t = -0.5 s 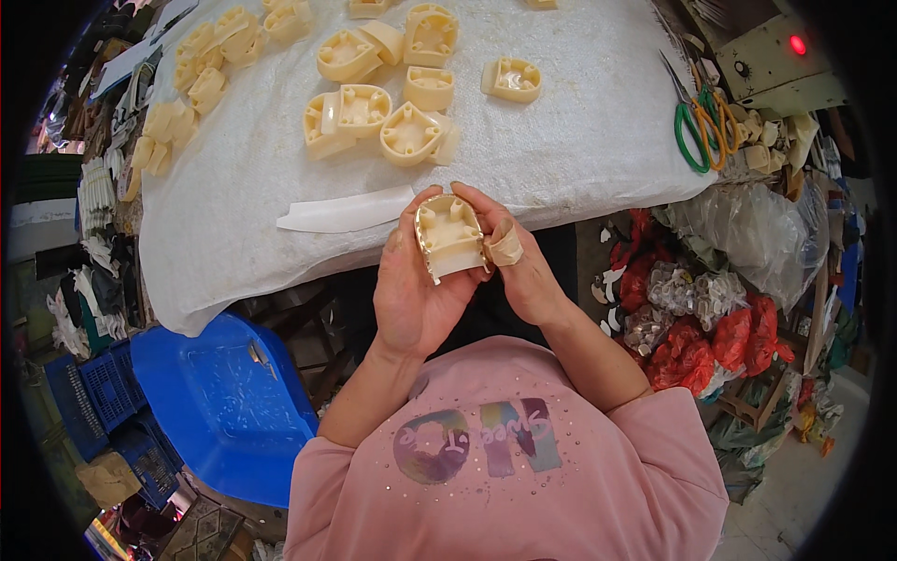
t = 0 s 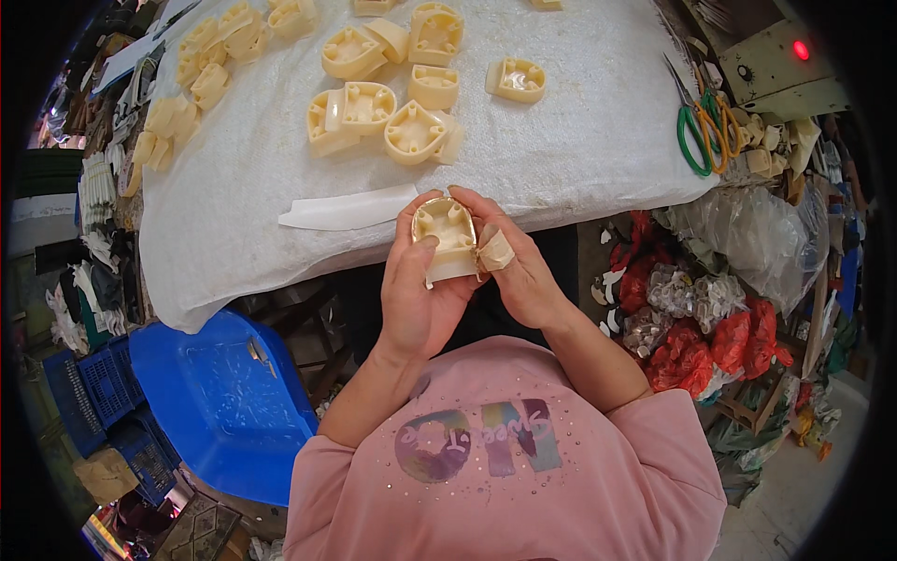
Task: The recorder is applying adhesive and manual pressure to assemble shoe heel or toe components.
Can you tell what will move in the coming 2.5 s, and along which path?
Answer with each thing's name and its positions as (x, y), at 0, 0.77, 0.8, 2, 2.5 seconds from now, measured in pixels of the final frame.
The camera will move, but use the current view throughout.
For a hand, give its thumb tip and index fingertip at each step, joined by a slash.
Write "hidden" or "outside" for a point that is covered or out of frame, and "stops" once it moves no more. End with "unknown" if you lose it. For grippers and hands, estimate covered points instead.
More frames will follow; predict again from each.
cream shoe heel with gold trim: (444, 238) (476, 244) (473, 247) (484, 245) (474, 239)
left hand: (417, 231)/(439, 189) (491, 281)/(449, 210) (485, 282)/(448, 214) (482, 261)/(478, 211) (486, 258)/(471, 221)
right hand: (476, 237)/(453, 188) (493, 248)/(479, 204) (493, 248)/(478, 208) (528, 210)/(481, 203) (507, 230)/(476, 190)

